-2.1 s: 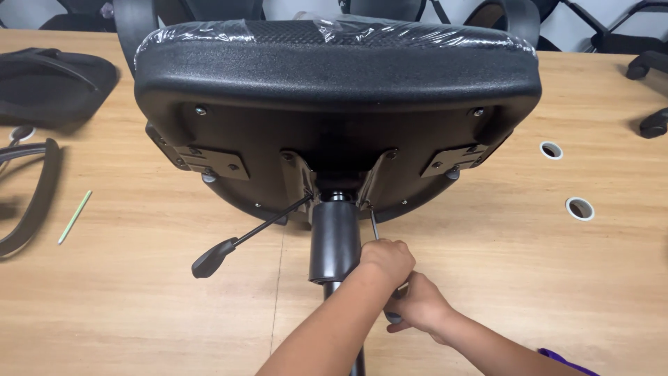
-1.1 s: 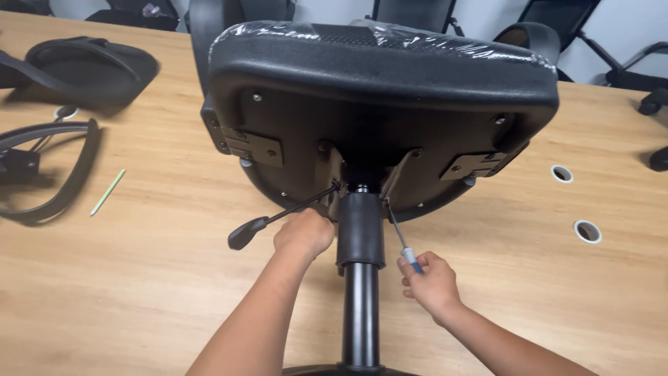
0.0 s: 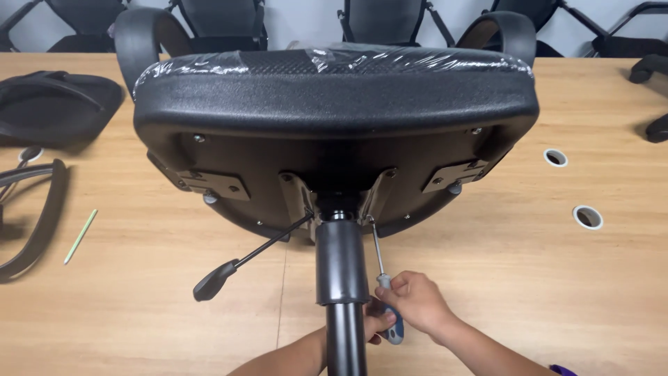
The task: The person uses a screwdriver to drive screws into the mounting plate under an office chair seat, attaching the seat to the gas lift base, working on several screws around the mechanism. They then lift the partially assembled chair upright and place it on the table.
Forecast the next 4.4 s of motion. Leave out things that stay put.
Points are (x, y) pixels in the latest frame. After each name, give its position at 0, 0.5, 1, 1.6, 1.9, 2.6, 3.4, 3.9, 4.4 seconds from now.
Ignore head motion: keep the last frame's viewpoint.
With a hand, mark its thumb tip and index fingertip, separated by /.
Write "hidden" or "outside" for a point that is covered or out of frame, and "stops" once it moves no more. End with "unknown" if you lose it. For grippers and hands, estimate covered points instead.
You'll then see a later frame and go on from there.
blue and gray screwdriver: (384, 283) (385, 281) (382, 282) (321, 317) (273, 300) (296, 284) (285, 275) stops
left hand: (397, 315)/(393, 314) (396, 316)/(391, 310) (395, 320)/(396, 306) (315, 353)/(330, 334) (273, 337)/(277, 324) (289, 323)/(301, 305) (283, 308)/(296, 295) (285, 311)/(297, 302) (285, 310)/(298, 301)
right hand: (380, 287)/(386, 297) (384, 283)/(379, 290) (386, 283)/(375, 295) (366, 318)/(356, 307) (343, 334)/(339, 328) (305, 284)/(294, 281) (295, 285)/(287, 274) (299, 315)/(295, 298) (299, 316)/(289, 285)

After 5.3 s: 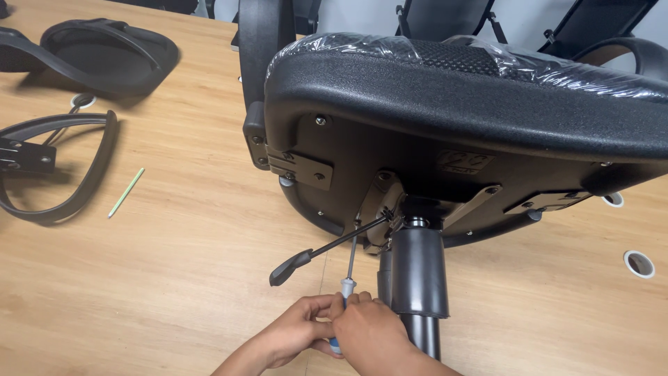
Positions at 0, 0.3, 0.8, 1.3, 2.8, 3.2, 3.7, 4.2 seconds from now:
left hand: (345, 324)/(354, 310) (353, 321)/(352, 311) (341, 307)/(335, 304) (339, 293)/(342, 299) (354, 298)/(365, 304) (346, 291)/(364, 296) (358, 288)/(370, 295) (342, 287)/(364, 286)
right hand: (353, 336)/(350, 305) (355, 342)/(343, 298) (391, 285)/(378, 271) (420, 232)/(425, 211) (425, 230)/(425, 224) stops

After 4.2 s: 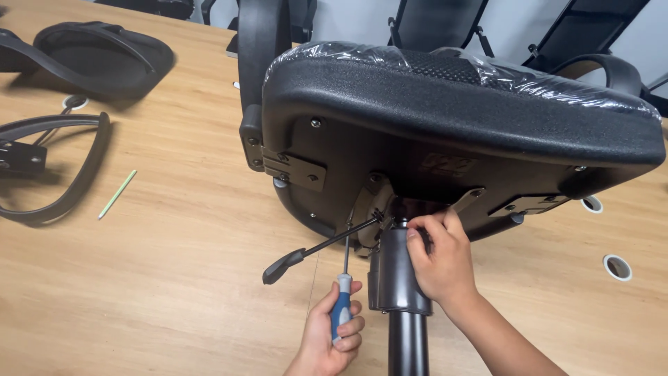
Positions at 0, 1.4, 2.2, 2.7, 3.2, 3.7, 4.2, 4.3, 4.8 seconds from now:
blue and gray screwdriver: (344, 283) (338, 286) (341, 285) (332, 295) (278, 266) (249, 265) (375, 241) (394, 242) (457, 256)
black office chair with plastic-wrapped seat: (426, 176) (429, 182) (433, 183) (435, 183) (431, 184) (429, 186) (449, 199) (449, 199) (429, 187)
left hand: (332, 286)/(354, 286) (337, 288)/(343, 301) (348, 286)/(354, 297) (328, 292)/(335, 309) (275, 266)/(291, 274) (253, 270)/(257, 283) (391, 261)/(385, 227) (405, 264)/(389, 240) (419, 233)/(386, 238)
right hand: (411, 232)/(411, 227) (417, 218)/(419, 238) (414, 218)/(409, 239) (413, 219)/(415, 239) (412, 218)/(410, 240) (403, 226)/(427, 253) (381, 234)/(359, 221) (403, 225)/(381, 226) (461, 236)/(455, 239)

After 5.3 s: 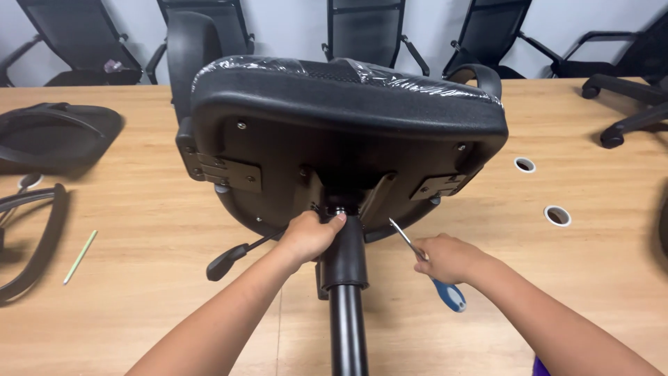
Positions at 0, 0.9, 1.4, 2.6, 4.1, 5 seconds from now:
blue and gray screwdriver: (426, 263) (452, 300) (454, 302) (415, 234) (450, 244) (454, 241)
black office chair with plastic-wrapped seat: (348, 169) (350, 166) (352, 167) (362, 158) stops
left hand: (343, 213)/(324, 231) (335, 214)/(325, 234) (334, 218)/(325, 239) (398, 187)/(410, 187) (438, 221)/(441, 211) (440, 219)/(444, 209)
right hand: (413, 264)/(421, 259) (446, 301)/(448, 292) (456, 301)/(450, 290) (411, 232)/(404, 227) (448, 254)/(450, 257) (452, 251)/(457, 254)

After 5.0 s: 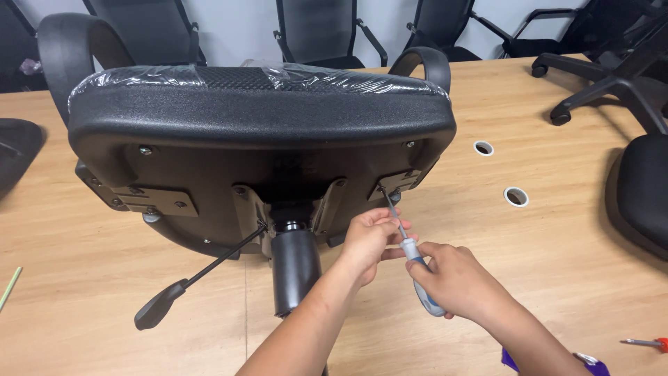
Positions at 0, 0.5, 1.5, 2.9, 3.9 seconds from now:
blue and gray screwdriver: (409, 248) (407, 248) (404, 248) (420, 241) (423, 241)
left hand: (394, 223)/(399, 212) (394, 219)/(397, 214) (394, 213)/(399, 213) (411, 207)/(414, 214) (411, 205)/(416, 215)
right hand: (405, 262)/(412, 261) (398, 284)/(420, 268) (399, 286)/(406, 277) (417, 271)/(419, 267) (420, 270)/(422, 265)

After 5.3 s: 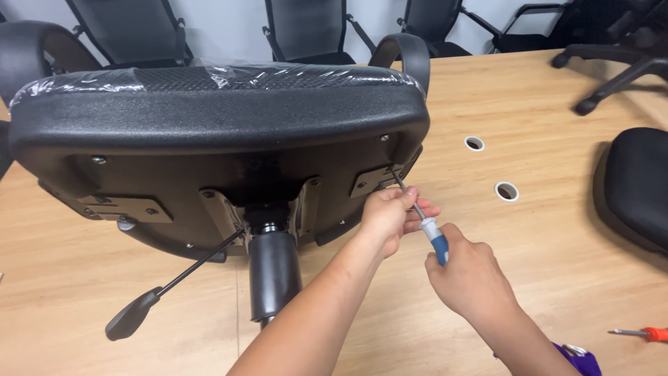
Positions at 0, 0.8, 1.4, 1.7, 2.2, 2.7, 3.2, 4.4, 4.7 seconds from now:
blue and gray screwdriver: (429, 227) (429, 225) (425, 226) (302, 256) (129, 295) (129, 304) (124, 310) (131, 308) (141, 297)
left hand: (412, 189)/(419, 194) (413, 184)/(419, 190) (413, 184)/(418, 192) (311, 193)/(313, 212) (156, 231)/(163, 237) (143, 253)/(154, 252) (132, 264)/(143, 267) (149, 256)/(154, 259) (151, 251)/(143, 260)
right hand: (432, 258)/(441, 242) (422, 255)/(433, 245) (428, 251)/(420, 251) (281, 299)/(278, 298) (68, 350)/(99, 314) (87, 346)/(96, 326) (64, 363)/(92, 336) (91, 347)/(100, 343) (121, 357)/(125, 348)

